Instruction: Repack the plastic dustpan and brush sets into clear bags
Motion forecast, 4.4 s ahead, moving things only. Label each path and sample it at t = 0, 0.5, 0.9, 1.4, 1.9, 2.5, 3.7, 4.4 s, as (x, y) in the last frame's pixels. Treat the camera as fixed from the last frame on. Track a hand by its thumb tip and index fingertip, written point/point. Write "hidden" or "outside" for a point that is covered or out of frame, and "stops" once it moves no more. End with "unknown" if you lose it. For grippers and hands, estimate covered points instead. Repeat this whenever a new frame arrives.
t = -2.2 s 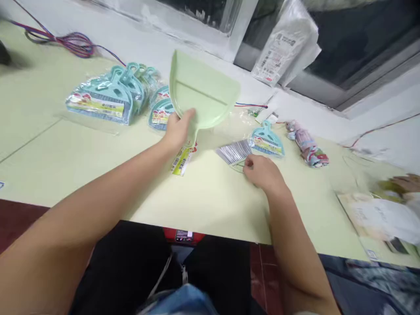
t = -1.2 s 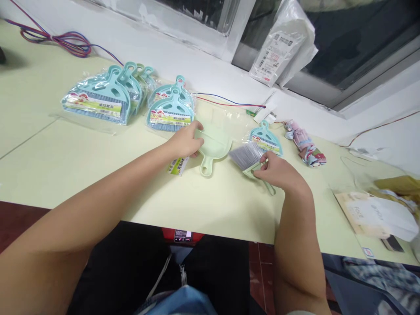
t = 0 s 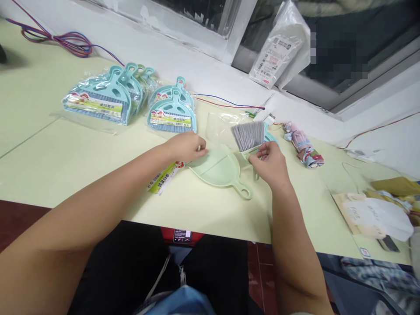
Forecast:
light green plastic dustpan: (217, 167) (217, 168) (214, 172) (208, 171) (212, 176) (207, 182) stops
green hand brush with gray bristles: (250, 144) (251, 141) (241, 146) (244, 146) (239, 148) (220, 166) (211, 173) (211, 173)
left hand: (207, 152)/(200, 155) (210, 156)/(209, 149) (209, 158)/(216, 148) (208, 153)/(211, 144) (209, 156)/(198, 154) (199, 155)/(196, 158) stops
right hand: (252, 157)/(260, 151) (251, 155)/(258, 150) (238, 155)/(243, 152) (238, 155)/(245, 150) (246, 163)/(249, 156) (233, 178)/(234, 171) (228, 182)/(229, 177) (228, 182)/(229, 177)

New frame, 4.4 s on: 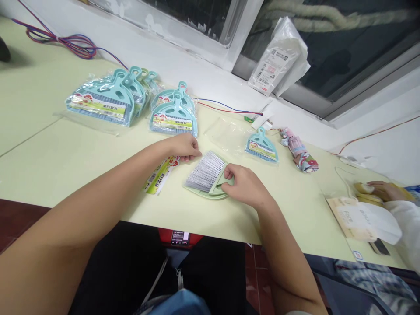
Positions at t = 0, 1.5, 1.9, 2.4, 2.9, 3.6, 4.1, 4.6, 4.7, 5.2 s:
light green plastic dustpan: (209, 185) (212, 179) (214, 178) (215, 176) (217, 174) (217, 172) (217, 172) (216, 181) stops
green hand brush with gray bristles: (211, 176) (213, 175) (215, 173) (215, 174) (216, 172) (215, 169) (215, 168) (212, 174) stops
yellow-green printed label card: (161, 175) (161, 175) (161, 175) (161, 175) (161, 175) (161, 175) (170, 174) (219, 168) (224, 172) (227, 174)
left hand: (201, 159)/(195, 158) (201, 157)/(195, 157) (205, 145)/(197, 150) (200, 150)/(206, 151) (200, 146)/(203, 147) (184, 146)/(180, 145) (179, 156)/(178, 156) (218, 148)/(216, 145) (221, 150)/(218, 146) (223, 155)/(220, 151)
right hand: (228, 185)/(228, 180) (233, 182)/(237, 191) (233, 175)/(237, 185) (230, 167)/(236, 177) (231, 166)/(238, 176) (232, 164)/(238, 174) (233, 164)/(238, 174) (218, 168)/(216, 165) (217, 165)/(216, 170) (222, 168)/(223, 176)

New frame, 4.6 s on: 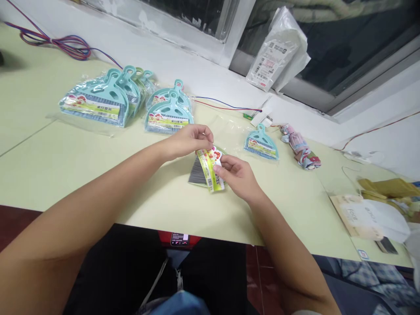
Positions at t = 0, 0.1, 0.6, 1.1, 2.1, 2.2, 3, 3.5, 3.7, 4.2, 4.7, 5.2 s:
yellow-green printed label card: (211, 169) (217, 173) (220, 175) (224, 173) (227, 167) (227, 167) (225, 165) (225, 165) (225, 166) (225, 165) (225, 165) (227, 161)
left hand: (213, 147)/(211, 144) (217, 149)/(213, 145) (219, 154)/(216, 150) (217, 139)/(216, 142) (229, 159)/(232, 149) (229, 159)/(232, 149) (229, 159)/(229, 151) (227, 158)/(226, 151) (228, 163)/(230, 152) (227, 162)/(229, 151) (226, 160)/(226, 151) (227, 153)/(224, 145)
right hand: (213, 168)/(212, 165) (213, 165)/(213, 170) (217, 168)/(220, 176) (220, 168)/(225, 178) (228, 158)/(223, 159) (228, 159)/(223, 160) (227, 161)/(222, 166) (226, 161)/(221, 165) (228, 160)/(223, 166) (226, 161)/(222, 167) (226, 162)/(221, 166) (229, 157)/(224, 163)

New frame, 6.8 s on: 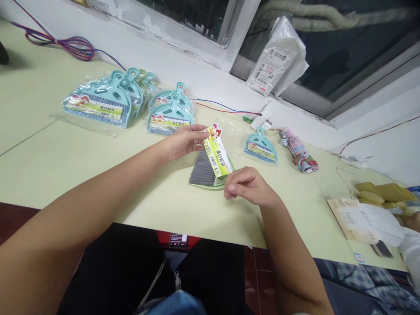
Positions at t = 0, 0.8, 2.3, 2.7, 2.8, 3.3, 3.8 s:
light green plastic dustpan: (211, 181) (211, 181) (211, 181) (211, 181) (211, 181) (214, 172) (213, 173)
yellow-green printed label card: (217, 151) (215, 151) (217, 145) (212, 150) (208, 148) (141, 172) (139, 176)
left hand: (213, 135)/(211, 133) (211, 132)/(210, 130) (207, 132)/(207, 129) (207, 133)/(206, 127) (205, 130)/(205, 124) (137, 156)/(134, 147) (207, 131)/(207, 131)
right hand: (227, 189)/(226, 198) (226, 174)/(228, 173) unknown

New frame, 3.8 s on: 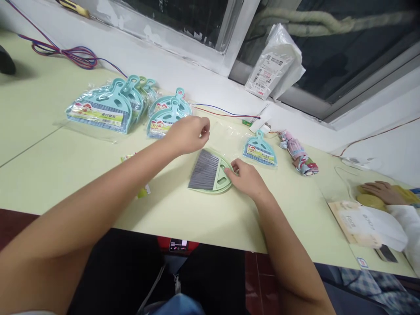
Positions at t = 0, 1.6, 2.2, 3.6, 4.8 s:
light green plastic dustpan: (213, 177) (221, 156) (216, 156) (213, 164) (201, 182)
green hand brush with gray bristles: (212, 172) (221, 153) (216, 154) (213, 160) (204, 179)
yellow-green printed label card: (139, 182) (139, 182) (139, 182) (145, 175) (197, 178)
left hand: (205, 136)/(206, 136) (211, 131)/(214, 145) (215, 136)/(212, 147) (156, 149)/(154, 153) (214, 148)/(213, 144)
right hand: (227, 168)/(232, 170) (241, 155)/(242, 163) (237, 155)/(238, 162) (232, 159)/(233, 165) (219, 168)/(222, 173)

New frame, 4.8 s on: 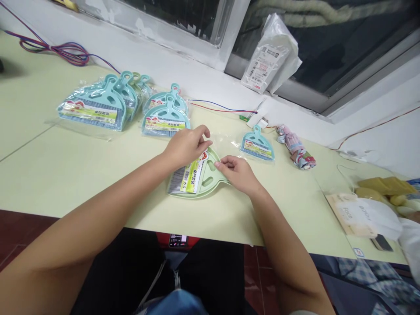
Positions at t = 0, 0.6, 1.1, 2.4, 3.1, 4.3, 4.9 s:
light green plastic dustpan: (198, 178) (197, 178) (199, 171) (205, 161) (189, 130) (189, 141) (197, 141)
green hand brush with gray bristles: (200, 175) (201, 176) (203, 167) (207, 159) (190, 126) (191, 139) (198, 138)
yellow-green printed label card: (193, 173) (192, 177) (196, 166) (203, 157) (183, 124) (189, 139) (195, 137)
clear plastic bag: (225, 144) (225, 144) (225, 144) (225, 144) (230, 154) (227, 151) (224, 151)
left hand: (210, 143)/(208, 140) (212, 143)/(210, 138) (203, 132)/(204, 130) (206, 141)/(198, 132) (188, 125)/(187, 121) (190, 137)/(187, 130) (196, 137)/(195, 130)
right hand: (215, 163)/(218, 168) (214, 163)/(218, 169) (219, 159)/(220, 165) (225, 154)/(226, 161) (258, 142)/(256, 147) (242, 148)/(241, 152) (244, 146)/(242, 147)

